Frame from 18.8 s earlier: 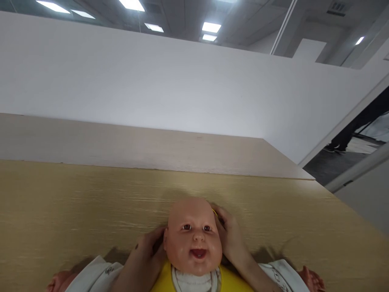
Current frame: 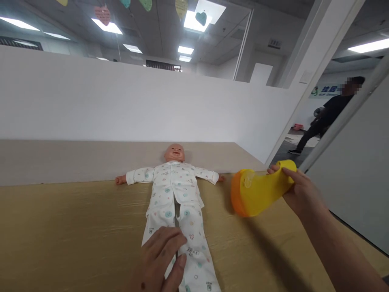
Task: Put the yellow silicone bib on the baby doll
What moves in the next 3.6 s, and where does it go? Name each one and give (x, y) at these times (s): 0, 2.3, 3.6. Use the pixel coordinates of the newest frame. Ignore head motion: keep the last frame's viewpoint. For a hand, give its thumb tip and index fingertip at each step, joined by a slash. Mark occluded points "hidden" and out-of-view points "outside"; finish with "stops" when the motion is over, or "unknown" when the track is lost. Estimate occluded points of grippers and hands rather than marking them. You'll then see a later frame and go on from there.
yellow silicone bib with orange pocket: (260, 191) (175, 174) (173, 179)
right hand: (280, 169)/(282, 166) (189, 148)/(187, 147) (176, 157)/(175, 159)

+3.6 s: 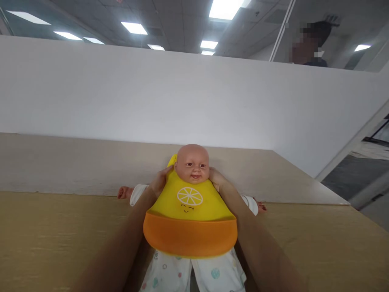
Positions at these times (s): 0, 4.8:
baby doll in white pajamas: (191, 223) (198, 235)

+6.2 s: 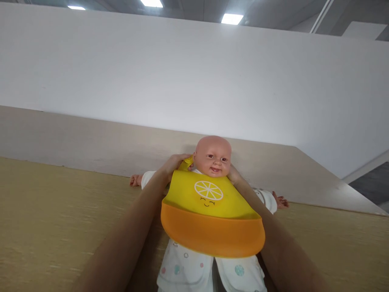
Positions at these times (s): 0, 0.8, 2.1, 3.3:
left hand: (194, 158)/(191, 165) (193, 160)/(189, 157) (195, 159)/(194, 158) (192, 160)/(194, 160)
right hand: (216, 163)/(214, 163) (217, 164)/(215, 163) (215, 163)/(212, 163) (223, 157)/(217, 156)

